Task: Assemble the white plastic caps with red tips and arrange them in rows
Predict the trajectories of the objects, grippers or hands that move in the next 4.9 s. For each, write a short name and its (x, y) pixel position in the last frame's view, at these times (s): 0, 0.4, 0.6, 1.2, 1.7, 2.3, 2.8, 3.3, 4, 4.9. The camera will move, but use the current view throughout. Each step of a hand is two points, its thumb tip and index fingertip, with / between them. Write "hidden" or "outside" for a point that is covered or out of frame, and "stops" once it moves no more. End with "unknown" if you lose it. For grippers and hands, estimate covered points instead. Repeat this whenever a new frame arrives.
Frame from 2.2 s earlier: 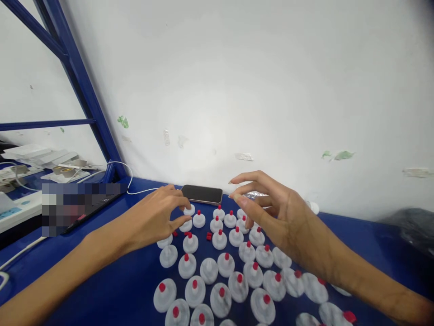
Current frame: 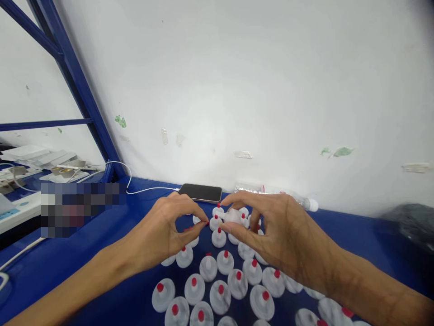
white plastic cap: (232, 218) (232, 217) (234, 218) (229, 220) (230, 221) (225, 221) (187, 191) (180, 202) (172, 215) (172, 215)
white plastic cap: (188, 208) (188, 208) (188, 208) (188, 208) (188, 208) (188, 208) (188, 208) (188, 208) (186, 202) (224, 219)
small red tip: (207, 223) (207, 220) (186, 232) (186, 231) (210, 220) (214, 220) hidden hidden hidden (171, 207)
left hand: (203, 223)/(209, 224) (204, 220)/(209, 221) (188, 213)/(187, 216) (185, 231)/(186, 227) (207, 220)/(214, 218) (215, 221)/(221, 216) (179, 193)/(183, 194) unknown
right hand: (224, 224)/(222, 207) (225, 224)/(223, 207) (224, 223)/(223, 208) (225, 225)/(222, 209) (223, 228)/(220, 201) (218, 233)/(217, 209) (228, 210)/(223, 192) (231, 213)/(222, 195) (228, 216)/(220, 202) (224, 227)/(220, 209)

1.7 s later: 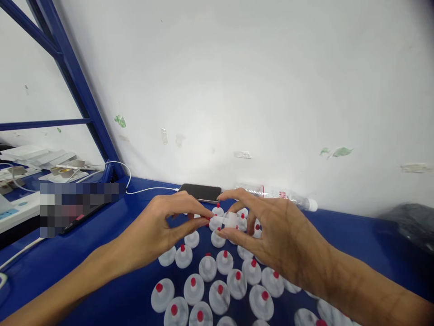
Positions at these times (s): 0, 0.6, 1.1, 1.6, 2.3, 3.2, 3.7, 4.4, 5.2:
white plastic cap: (229, 221) (224, 220) (186, 191) (179, 202) (171, 215) stops
white plastic cap: (187, 208) (187, 208) (187, 208) (187, 208) (185, 202) (223, 219) (222, 220) (223, 223) (220, 225)
small red tip: (210, 220) (213, 219) hidden hidden hidden (171, 207) stops
small red tip: (207, 254) (207, 254) (207, 254) (207, 254) (207, 254) (207, 253) (207, 240) (208, 215) (213, 218)
left hand: (207, 220)/(214, 218) (214, 221)/(220, 216) (179, 193)/(182, 194) unknown
right hand: (222, 228)/(219, 201) (217, 233)/(217, 209) (227, 210)/(222, 192) (231, 213)/(221, 195) (228, 216)/(219, 202) (223, 227)/(219, 209) (222, 229)/(218, 210) (223, 232)/(218, 211) (218, 235)/(215, 219)

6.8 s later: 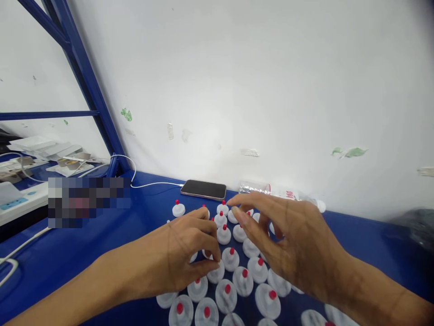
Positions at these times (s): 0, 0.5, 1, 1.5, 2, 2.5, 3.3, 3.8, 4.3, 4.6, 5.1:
white plastic cap: (216, 270) (236, 218) (247, 206) (247, 207) (235, 221) (238, 220) (260, 195) (274, 191) (267, 193) (247, 212) (236, 231)
small red tip: (214, 221) (214, 221) (215, 205) (216, 194) (207, 197) (214, 217) hidden hidden hidden (215, 216) (221, 216)
left hand: (218, 263)/(221, 270) (214, 207)/(218, 206) (216, 219)/(219, 206) (216, 201)/(217, 197) (218, 200)/(216, 200) (218, 212)/(220, 215) (246, 218)/(238, 212) unknown
right hand: (240, 214)/(231, 209) (232, 228)/(227, 207) (241, 214)/(236, 192) (242, 215)/(236, 196) (233, 232)/(228, 214) (235, 227)/(230, 213) (256, 205)/(249, 187) (268, 202)/(259, 180) (261, 202)/(253, 183) (244, 220)/(237, 203) (236, 243)/(227, 224)

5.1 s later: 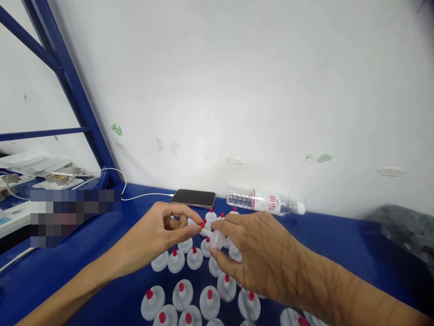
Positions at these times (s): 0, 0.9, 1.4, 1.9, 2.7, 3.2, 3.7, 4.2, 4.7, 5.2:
white plastic cap: (217, 237) (219, 236) (220, 232) (223, 229) (218, 233) (212, 233) (195, 276) (196, 280) (199, 276) (199, 276)
small red tip: (203, 225) (209, 278) hidden hidden (204, 220) (206, 217) (195, 259) (200, 265) stops
left hand: (205, 230)/(203, 226) (208, 231)/(206, 240) (207, 272)/(203, 272) (201, 263)/(200, 266) (208, 217)/(209, 221) (211, 224)/(211, 223) (201, 268)/(208, 263) (200, 275)/(210, 267) (204, 274)/(211, 259) (169, 234)/(168, 227)
right hand: (216, 249)/(211, 231) (217, 244)/(213, 226) (220, 238)/(213, 222) (222, 234)/(213, 217) (216, 240)/(219, 234) (206, 245)/(217, 235) (213, 223)/(211, 211) (214, 222)/(212, 218) (215, 223)/(214, 223) (216, 224)/(214, 224)

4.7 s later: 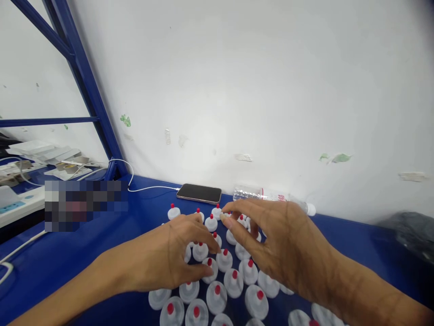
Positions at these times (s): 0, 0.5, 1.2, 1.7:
small red tip: hidden (174, 231) (168, 224) (164, 219)
left hand: (213, 268)/(219, 254) (176, 226)/(175, 220) (178, 211)/(177, 212) (172, 220)/(164, 223)

